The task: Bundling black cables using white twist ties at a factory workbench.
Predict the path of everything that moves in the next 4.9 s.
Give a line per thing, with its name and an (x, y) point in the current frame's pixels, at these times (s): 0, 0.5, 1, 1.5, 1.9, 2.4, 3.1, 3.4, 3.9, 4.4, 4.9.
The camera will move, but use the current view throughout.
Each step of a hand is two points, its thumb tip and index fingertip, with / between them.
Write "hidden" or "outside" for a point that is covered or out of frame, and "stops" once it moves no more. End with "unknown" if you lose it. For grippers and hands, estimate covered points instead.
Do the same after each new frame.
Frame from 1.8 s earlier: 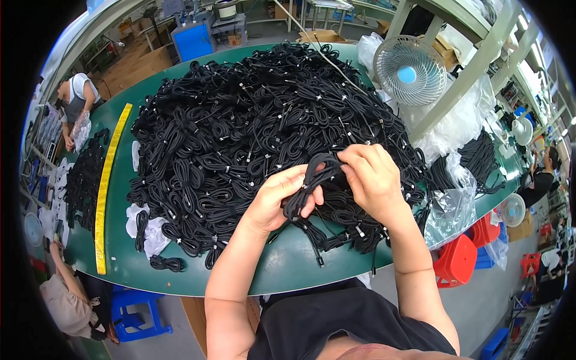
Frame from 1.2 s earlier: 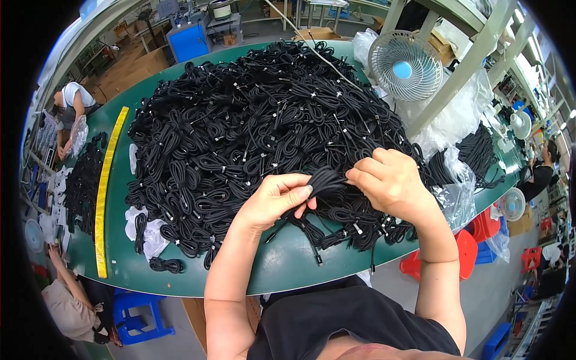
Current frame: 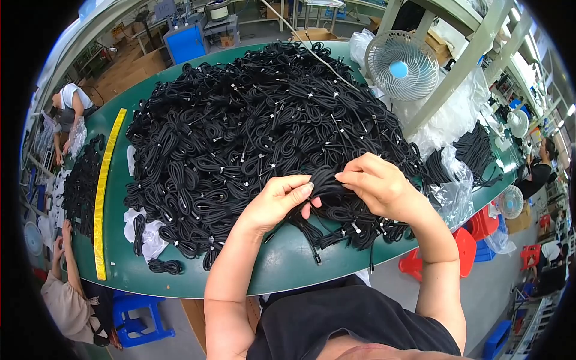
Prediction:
coiled black cable: (315, 186) (322, 199) (318, 202) (326, 191) (323, 216) (227, 135) hidden hidden hidden hidden hidden
coiled black cable: hidden hidden hidden hidden hidden hidden (291, 150) (256, 145) (252, 149) (257, 149) (285, 156)
left hand: (315, 188)/(323, 193) (324, 201)/(333, 202) (316, 187)/(329, 201) (318, 181)/(333, 192) (326, 190)/(333, 204) (210, 142)/(232, 135) (282, 171)/(288, 153) (246, 155)/(249, 148) (242, 150)/(248, 137) (252, 152)/(259, 138) (280, 163)/(281, 149)
right hand: (352, 189)/(345, 179) (341, 198)/(341, 180) (337, 179)/(329, 171) (357, 138)/(328, 136) (339, 151)/(325, 146) (367, 141)/(371, 134) (312, 159)/(315, 133) (275, 149)/(272, 131) (284, 179)/(288, 176) (287, 174)/(294, 170) (293, 160)/(303, 147)

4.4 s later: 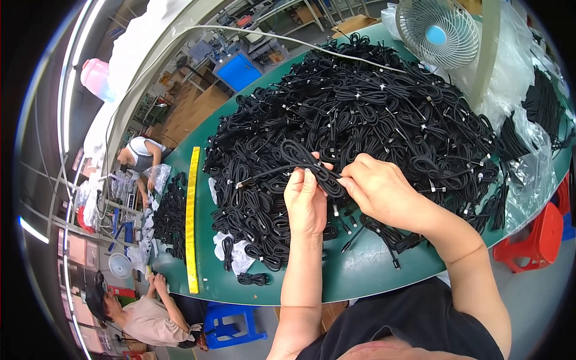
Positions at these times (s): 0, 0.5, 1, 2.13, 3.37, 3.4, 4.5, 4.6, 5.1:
coiled black cable: (313, 167) (339, 170) (338, 171) (343, 167) (335, 156) (333, 159) (307, 139) (250, 141) hidden
left hand: (309, 171)/(314, 156) (338, 177)/(338, 162) (332, 176)/(335, 166) (342, 182)/(334, 162) (322, 174)/(311, 151) (322, 176)/(312, 152) (296, 166)/(290, 149) (246, 165)/(242, 151) (386, 235)/(391, 224)
right hand: (347, 186)/(354, 180) (344, 174)/(350, 160) (345, 171)/(349, 170) (360, 160)/(355, 137) (353, 143)/(356, 133) (352, 145)/(356, 134) (362, 130)/(360, 117) (381, 110)/(375, 96) unknown

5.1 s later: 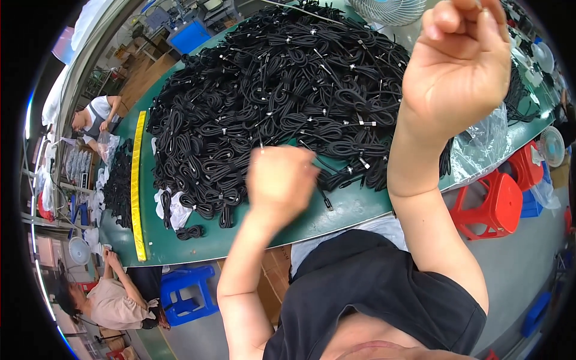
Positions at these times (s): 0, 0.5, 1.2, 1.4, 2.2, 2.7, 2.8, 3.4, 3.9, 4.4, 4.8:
coiled black cable: hidden (244, 135) (293, 165) (289, 165) (282, 182) (295, 192) (287, 187) (286, 186) (296, 185) (303, 195) (300, 194)
left hand: (308, 170)/(309, 155) (224, 149)/(226, 135) (287, 182)/(290, 177) (300, 190)/(295, 183) (301, 182)/(287, 162) (318, 200)/(308, 172) (307, 195)/(297, 169) (294, 191)/(293, 167) (310, 195)/(304, 188) (310, 208)/(305, 188) (309, 210)/(302, 186)
right hand: (502, 27)/outside (425, 58)/(402, 12) (320, 180)/(300, 157) (327, 184)/(308, 159) (321, 193)/(314, 171) (320, 194)/(317, 187) (323, 193)/(321, 184) (325, 198)/(322, 186) (328, 190)/(315, 174) (329, 204)/(324, 194) (335, 190)/(329, 182)

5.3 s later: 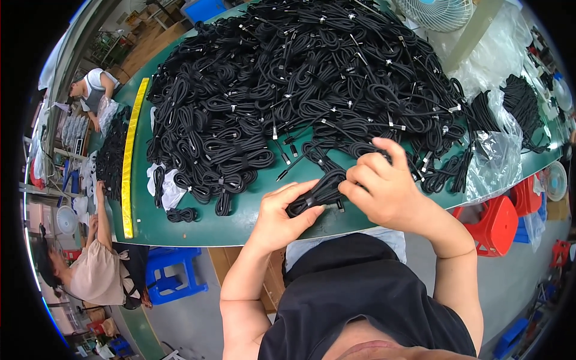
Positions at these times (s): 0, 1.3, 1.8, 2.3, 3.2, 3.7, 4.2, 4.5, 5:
coiled black cable: (318, 194) (341, 214) (216, 141) hidden hidden hidden hidden hidden hidden
coiled black cable: (320, 159) (320, 159) (324, 162) (333, 178) (296, 189) (304, 189) (321, 207) (329, 207) (304, 191)
left hand: (320, 209)/(320, 181) (327, 227)/(335, 213) (215, 160)/(222, 148) (307, 185)/(323, 180) (308, 193)/(298, 179) (312, 199)/(310, 178) (314, 209)/(328, 192) (315, 222)/(335, 201) (279, 200)/(310, 181)
right hand: (355, 197)/(351, 184) (362, 203)/(354, 179) (335, 190)/(340, 168) (349, 200)/(348, 184) (343, 222)/(349, 207) (348, 217)/(351, 209) (346, 205)/(355, 174) (346, 200)/(343, 170) (331, 227)/(328, 215)

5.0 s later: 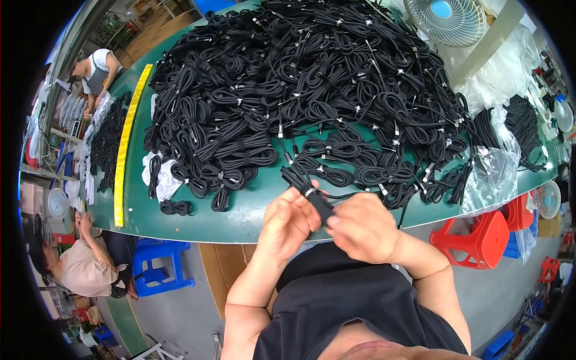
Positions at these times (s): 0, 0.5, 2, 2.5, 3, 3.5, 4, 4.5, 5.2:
coiled black cable: (309, 193) (294, 198) (304, 215) (248, 194) (240, 214) stops
coiled black cable: (321, 169) (321, 169) (321, 169) (319, 173) (316, 197) (294, 175) (302, 179) (314, 186) (312, 183)
left hand: (282, 200)/(313, 183) (302, 211)/(298, 188) (283, 194)/(287, 199) (237, 175)/(207, 164) (305, 206)/(312, 193) (288, 182)/(304, 169) (296, 186)/(308, 170) (316, 203)/(318, 179) (309, 197)/(312, 177)
right hand: (333, 230)/(332, 219) (339, 216)/(337, 206) (328, 218)/(326, 208) (339, 197)/(335, 177) (352, 200)/(341, 182) (335, 218)/(338, 211) (329, 213)/(333, 199) (331, 206)/(336, 202) (336, 211)/(338, 207)

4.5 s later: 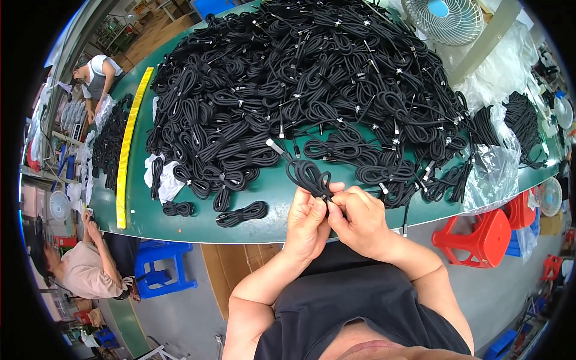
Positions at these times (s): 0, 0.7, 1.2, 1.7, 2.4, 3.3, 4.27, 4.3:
coiled black cable: (315, 185) (313, 183) (326, 198) (337, 202) (307, 187) (321, 194) (319, 199) (317, 201)
left hand: (317, 203)/(319, 179) (310, 197)/(312, 178) (321, 202)/(326, 192) (328, 213)/(337, 205) (296, 190)/(308, 175) (327, 208)/(332, 187) (275, 180)/(308, 180) (270, 179)/(302, 178)
right hand: (332, 206)/(337, 201) (337, 211)/(339, 206) (345, 195)/(339, 180) (353, 194)/(349, 168) (341, 216)/(338, 204) (336, 214)/(339, 206) (342, 213)/(343, 188) (341, 215)/(342, 191)

